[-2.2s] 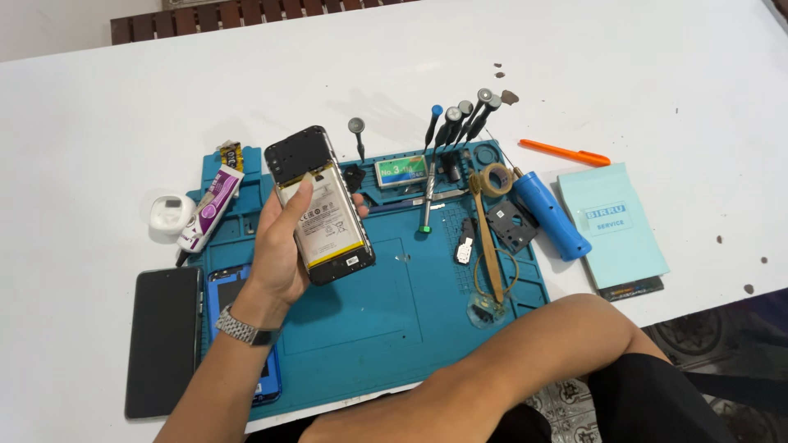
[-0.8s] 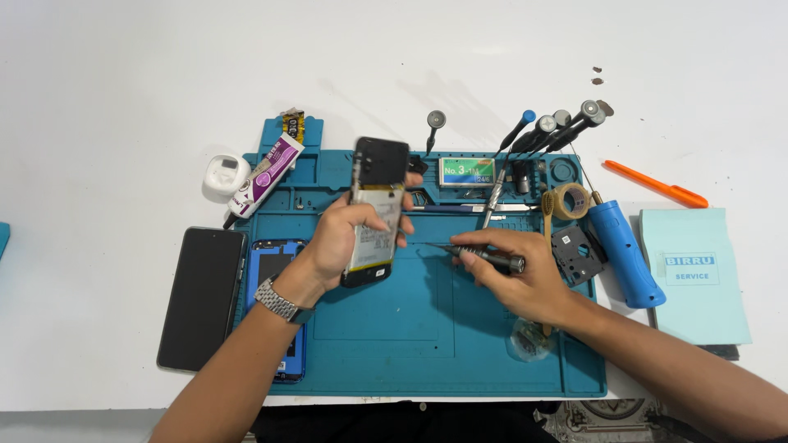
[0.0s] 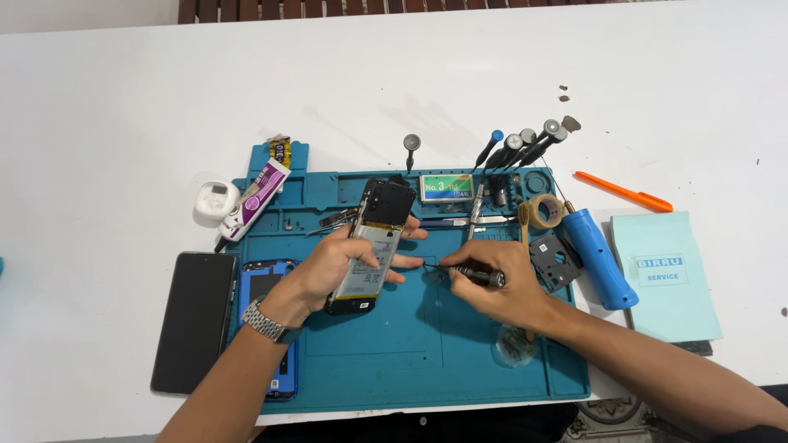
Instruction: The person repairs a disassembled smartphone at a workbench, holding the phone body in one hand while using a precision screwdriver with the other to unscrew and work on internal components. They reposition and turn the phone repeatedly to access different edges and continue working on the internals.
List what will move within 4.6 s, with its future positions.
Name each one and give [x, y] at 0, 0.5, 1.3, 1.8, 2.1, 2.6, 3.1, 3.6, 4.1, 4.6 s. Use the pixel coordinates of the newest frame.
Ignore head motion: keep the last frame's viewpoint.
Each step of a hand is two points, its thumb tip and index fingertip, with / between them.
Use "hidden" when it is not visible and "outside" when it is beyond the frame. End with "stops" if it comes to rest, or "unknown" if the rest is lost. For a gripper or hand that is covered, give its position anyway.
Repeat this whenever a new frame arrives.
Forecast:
black precision screwdriver: [473, 273] [468, 277] [469, 273] [473, 269] [473, 266] [475, 262] stops
left hand: [371, 259]/[412, 220] [369, 256]/[413, 220] [370, 260]/[415, 228] [374, 265]/[419, 231] [375, 258]/[415, 229] [376, 255]/[417, 227] [372, 261]/[413, 234] [373, 255]/[417, 233] [377, 251]/[420, 231] [381, 247]/[419, 231]
right hand: [452, 276]/[444, 264] [449, 279]/[442, 269] [453, 275]/[449, 262] [458, 270]/[452, 261] [455, 267]/[450, 256] [460, 263]/[455, 251] [456, 252]/[452, 246] stops

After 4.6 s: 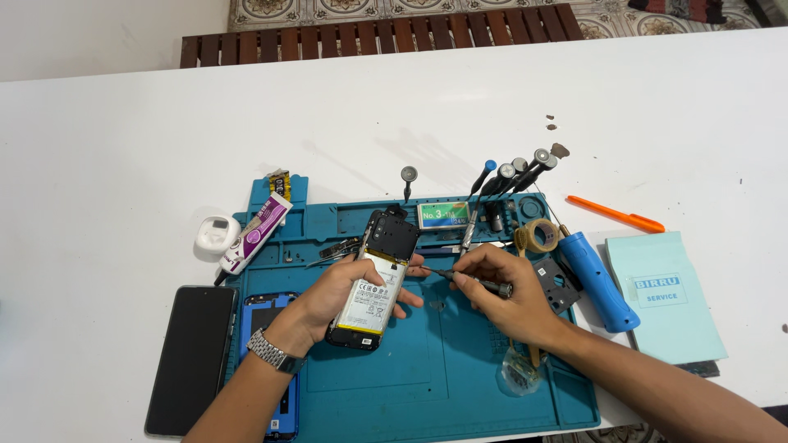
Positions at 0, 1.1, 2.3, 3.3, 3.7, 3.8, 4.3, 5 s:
opened smartphone with exposed battery: [374, 279] [374, 279] [376, 280] [375, 279] [365, 262] [355, 255] [344, 244] [367, 257]
black precision screwdriver: [475, 282] [474, 281] [473, 281] [476, 280] [478, 276] [478, 278] [468, 300] [448, 314]
left hand: [381, 276]/[418, 258] [384, 262]/[420, 260] [385, 262]/[420, 258] [381, 242]/[422, 255] [351, 218]/[406, 225] [333, 212]/[394, 212] [317, 209]/[371, 191] [387, 261]/[389, 214]
right hand: [459, 280]/[456, 276] [459, 281]/[455, 276] [458, 281]/[455, 276] [462, 278]/[460, 273] [474, 263]/[466, 271] [476, 264]/[468, 272] [465, 305]/[454, 297] [448, 329]/[431, 310]

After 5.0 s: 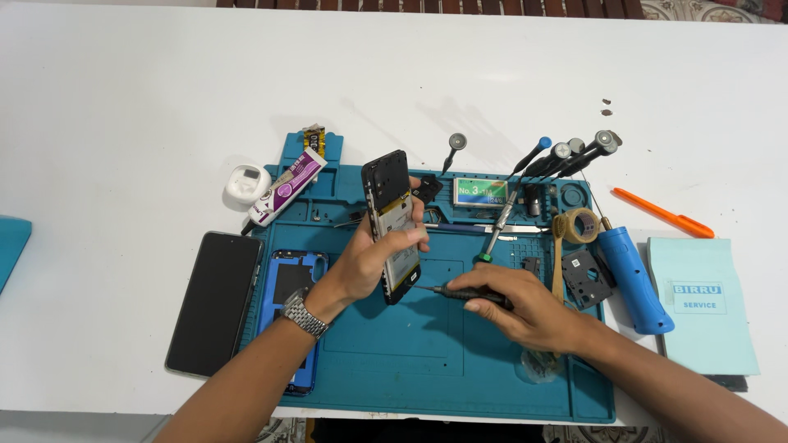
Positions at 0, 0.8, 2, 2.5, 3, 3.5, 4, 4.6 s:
left hand: [414, 233]/[420, 186] [441, 254]/[428, 191] [446, 255]/[432, 196] [431, 245]/[424, 196] [425, 239]/[418, 193] [426, 238]/[419, 194] [426, 237]/[419, 194] [417, 225]/[412, 193]
right hand: [466, 308]/[450, 287] [459, 316]/[450, 287] [456, 302]/[449, 287] [449, 311]/[442, 278] [445, 312]/[440, 272] [446, 311]/[438, 287] [445, 312]/[438, 291] [455, 309]/[451, 291]

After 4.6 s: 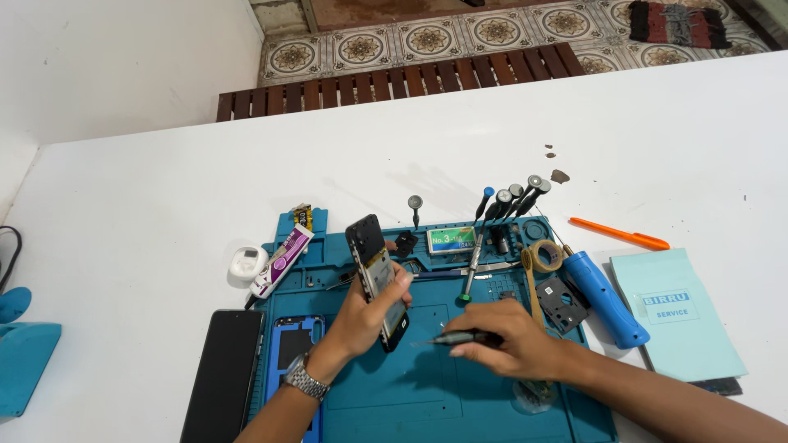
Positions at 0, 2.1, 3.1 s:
black precision screwdriver: [461, 338] hidden [456, 322]
left hand: [404, 277]/[398, 249] [409, 275]/[403, 248] [374, 245]/[412, 236]
right hand: [453, 353]/[447, 336] outside/[680, 427] [456, 334]/[441, 307]

